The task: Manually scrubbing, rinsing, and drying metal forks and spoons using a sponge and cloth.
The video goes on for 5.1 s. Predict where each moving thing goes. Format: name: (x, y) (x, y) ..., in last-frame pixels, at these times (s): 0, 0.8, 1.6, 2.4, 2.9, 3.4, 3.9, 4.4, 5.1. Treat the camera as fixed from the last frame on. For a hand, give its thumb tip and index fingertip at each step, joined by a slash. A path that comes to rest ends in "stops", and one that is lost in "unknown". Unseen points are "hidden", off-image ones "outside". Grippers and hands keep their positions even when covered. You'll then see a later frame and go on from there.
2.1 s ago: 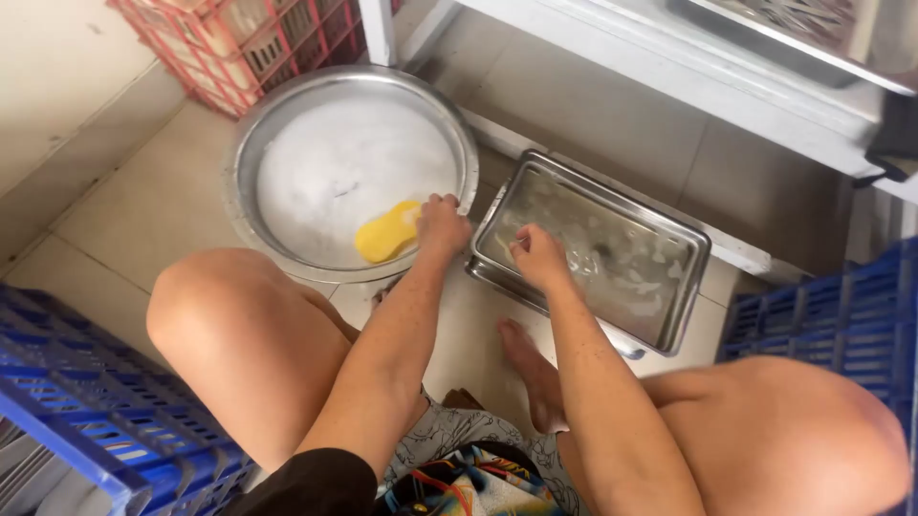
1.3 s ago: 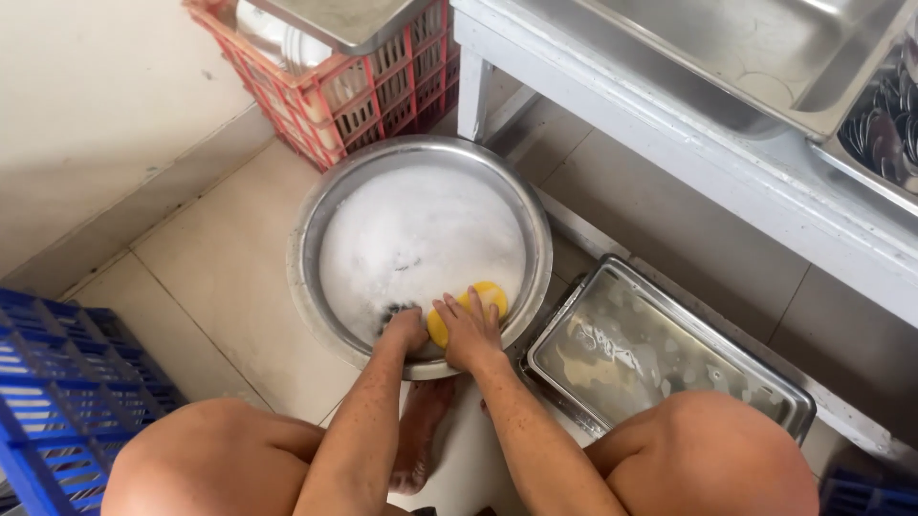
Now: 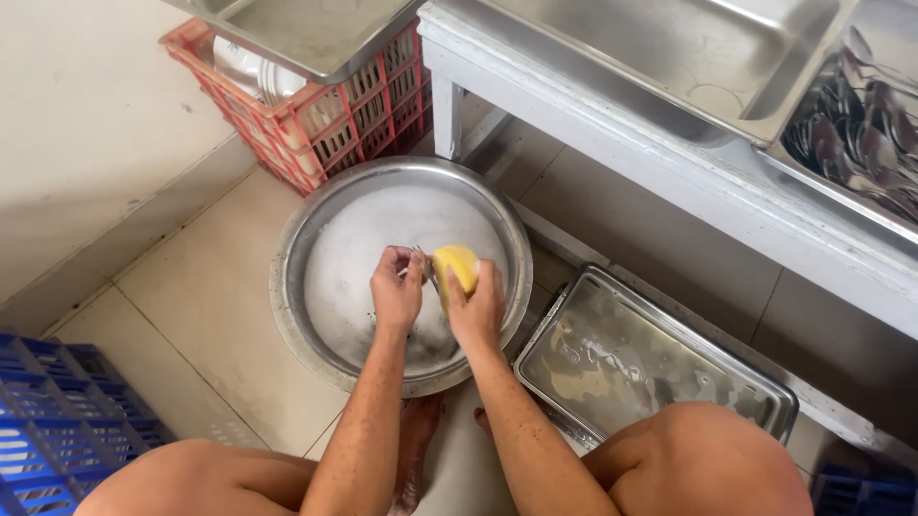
yellow sponge: (455, 269) (451, 261) (468, 242) (446, 252) (457, 250) (469, 244) (436, 258) (444, 257) (446, 254)
metal fork: (422, 262) (433, 263) (435, 262) (428, 278) (436, 278) (436, 266) (424, 280) stops
left hand: (415, 254)/(416, 256) (432, 271)/(439, 256) (430, 279)/(440, 271) (436, 273)/(439, 270) (437, 282)/(438, 272) (430, 289)/(433, 272) (434, 283)/(436, 270) (433, 286)/(436, 274) (427, 284)/(429, 272)
right hand: (447, 272)/(465, 271) (449, 282)/(461, 247) (475, 266)/(472, 237) (451, 274)/(447, 251) (463, 271)/(456, 251) (477, 265)/(474, 244) (452, 279)/(442, 265) (458, 279)/(451, 264) (460, 274)/(451, 260)

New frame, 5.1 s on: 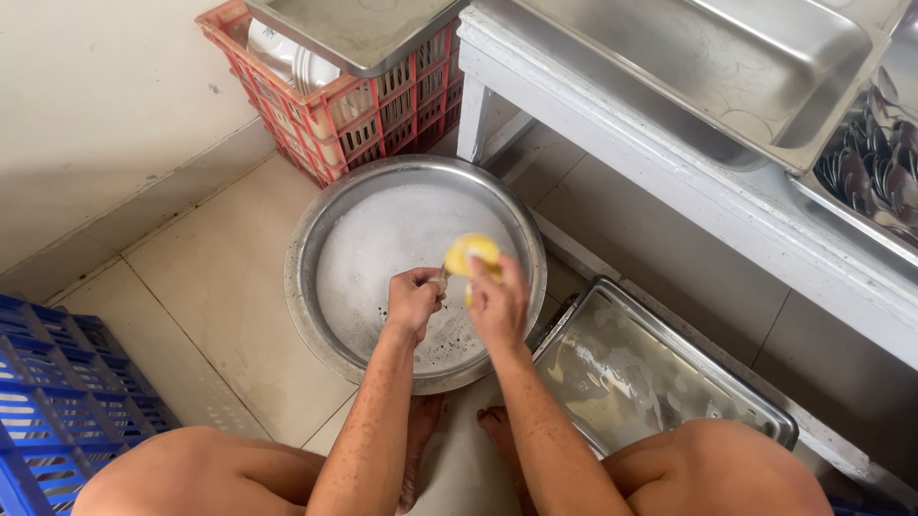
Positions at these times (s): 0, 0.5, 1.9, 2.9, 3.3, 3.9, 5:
yellow sponge: (472, 259) (460, 269) (497, 259) (442, 277) (441, 292) (447, 267) (467, 262)
metal fork: (440, 278) (437, 286) (449, 275) (415, 271) (395, 263) (417, 263) (433, 260)
left hand: (442, 287)/(444, 275) (446, 292)/(447, 278) (448, 291)/(444, 280) (405, 254)/(415, 251) (375, 240)/(383, 234) (408, 242)/(422, 242) (422, 255)/(428, 244)
right hand: (477, 280)/(470, 265) (467, 291)/(457, 273) (497, 273)/(505, 253) (452, 300)/(440, 286) (449, 310)/(440, 302) (450, 290)/(445, 270) (465, 282)/(462, 266)

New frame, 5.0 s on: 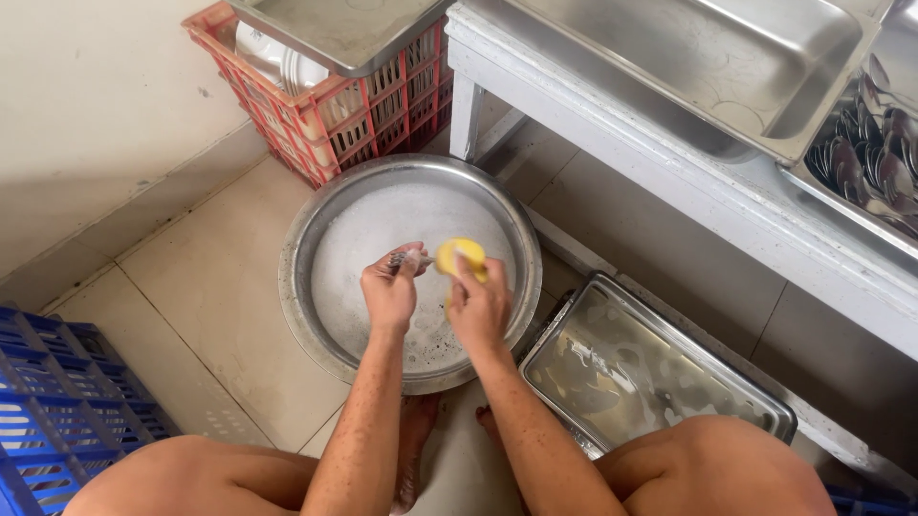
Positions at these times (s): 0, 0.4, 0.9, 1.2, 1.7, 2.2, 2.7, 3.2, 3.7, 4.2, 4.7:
yellow sponge: (460, 261) (491, 263) (447, 262) (447, 261) (458, 256) (495, 262) (449, 267) (479, 278) (448, 275) (452, 310) (460, 266)
metal fork: (426, 259) (425, 256) (434, 262) (436, 264) (431, 259) (427, 260) (425, 268) (435, 265) (420, 255) (440, 277) (412, 255)
left hand: (415, 254)/(421, 244) (399, 251)/(405, 243) (417, 256)/(428, 251) (415, 254)/(434, 253) (407, 248)/(425, 247) (389, 247)/(409, 246) (412, 267)/(425, 261) (404, 266)/(417, 262) (422, 260)/(425, 253) (446, 265)/(445, 261) (408, 260)/(418, 257)
right hand: (459, 281)/(456, 264) (489, 279)/(496, 260) (446, 280)/(441, 261) (443, 282)/(442, 266) (457, 277)/(454, 262) (494, 275)/(501, 255) (447, 278)/(449, 261) (476, 285)/(482, 270) (427, 302)/(443, 262) (431, 292)/(439, 272) (453, 274)/(465, 250)

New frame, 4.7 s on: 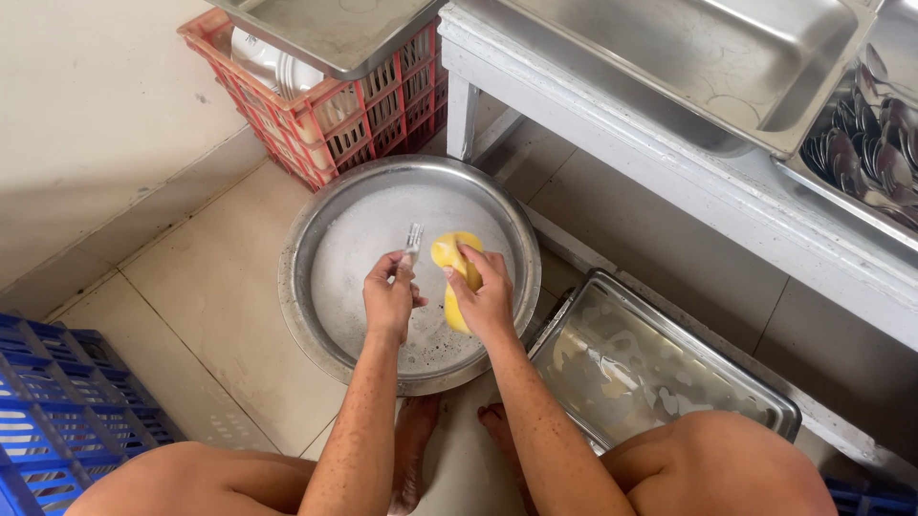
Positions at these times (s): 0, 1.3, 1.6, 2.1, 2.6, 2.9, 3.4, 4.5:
yellow sponge: (456, 265) (460, 252) (479, 256) (445, 291) (441, 293) (444, 291) (448, 283) (455, 265)
metal fork: (409, 255) (430, 276) (431, 275) hidden hidden hidden (416, 280) (438, 287)
left hand: (405, 261)/(415, 257) (432, 280)/(430, 278) (422, 289)/(423, 284) (367, 325)/(375, 308) (365, 334)/(367, 334) (376, 334)/(380, 331) (414, 263)/(415, 263) (453, 298)/(448, 261)
right hand: (450, 274)/(461, 249) (464, 274)/(455, 252) (481, 275)/(480, 251) (455, 311)/(445, 294) (452, 312)/(441, 293) (455, 311)/(445, 291) (453, 295)/(449, 273) (456, 280)/(455, 258)

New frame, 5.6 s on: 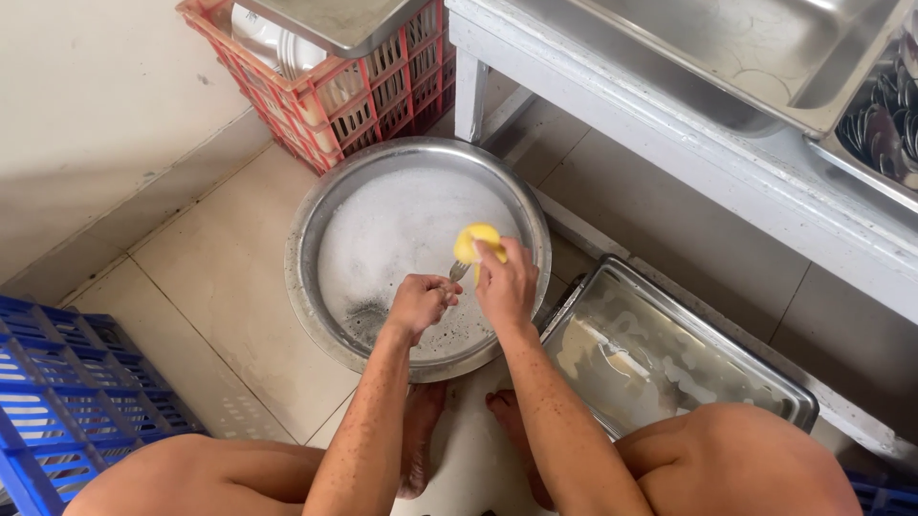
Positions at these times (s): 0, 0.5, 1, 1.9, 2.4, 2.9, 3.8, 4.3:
yellow sponge: (478, 245) (487, 241) (455, 252) (467, 251) (477, 247) (465, 247) (450, 251) (426, 313)
metal fork: (452, 280) (446, 270) (436, 279) (444, 279) (441, 262) (443, 278) (421, 256) (386, 247)
left hand: (446, 293)/(457, 292) (442, 279)/(453, 281) (445, 278)/(451, 278) (448, 282)/(458, 268) (442, 276)/(451, 264) (438, 263)/(452, 270) (429, 250)/(432, 237) (368, 216)/(385, 210)
right hand: (487, 261)/(478, 249) (492, 258)/(488, 242) (463, 270)/(453, 256) (475, 264)/(465, 249) (483, 264)/(476, 243) (472, 265)/(463, 248) (447, 278)/(443, 260) (438, 323)/(433, 322)

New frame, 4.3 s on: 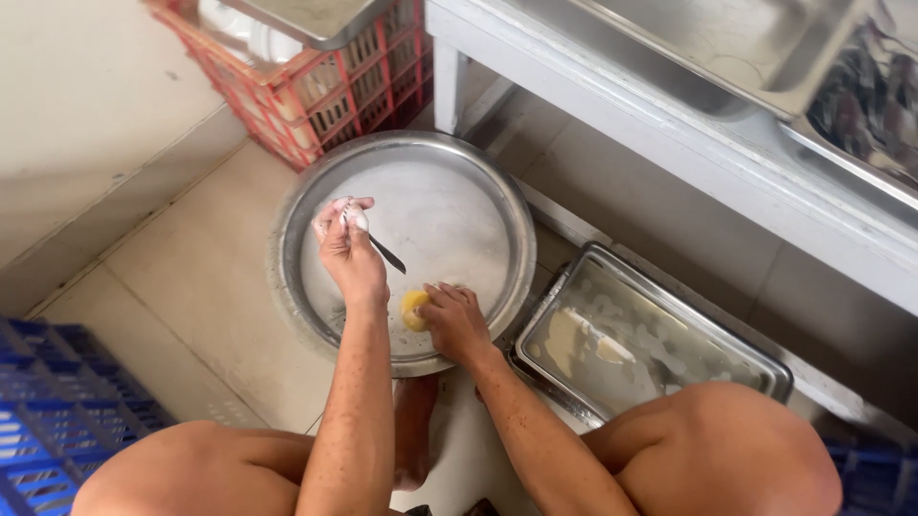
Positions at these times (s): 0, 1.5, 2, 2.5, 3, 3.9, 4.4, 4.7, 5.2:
metal fork: (374, 242) (619, 377) (629, 374) (666, 372) (630, 386) (633, 388) (638, 385) stops
left hand: (356, 211)/(372, 204) (595, 360)/(593, 351) (635, 366)/(630, 358) (653, 375)/(656, 371) (605, 383)/(608, 390) (609, 384)/(612, 394) (607, 382)/(606, 391) (638, 384)/(620, 388) (630, 385)/(631, 389)
right hand: (429, 318)/(423, 316) (650, 399)/(651, 391) (640, 394)/(637, 384) (687, 370)/(683, 370) (647, 380)/(663, 382) (658, 379)/(661, 384) (653, 378)/(655, 382) (650, 378)/(652, 380) (684, 372)/(685, 369)

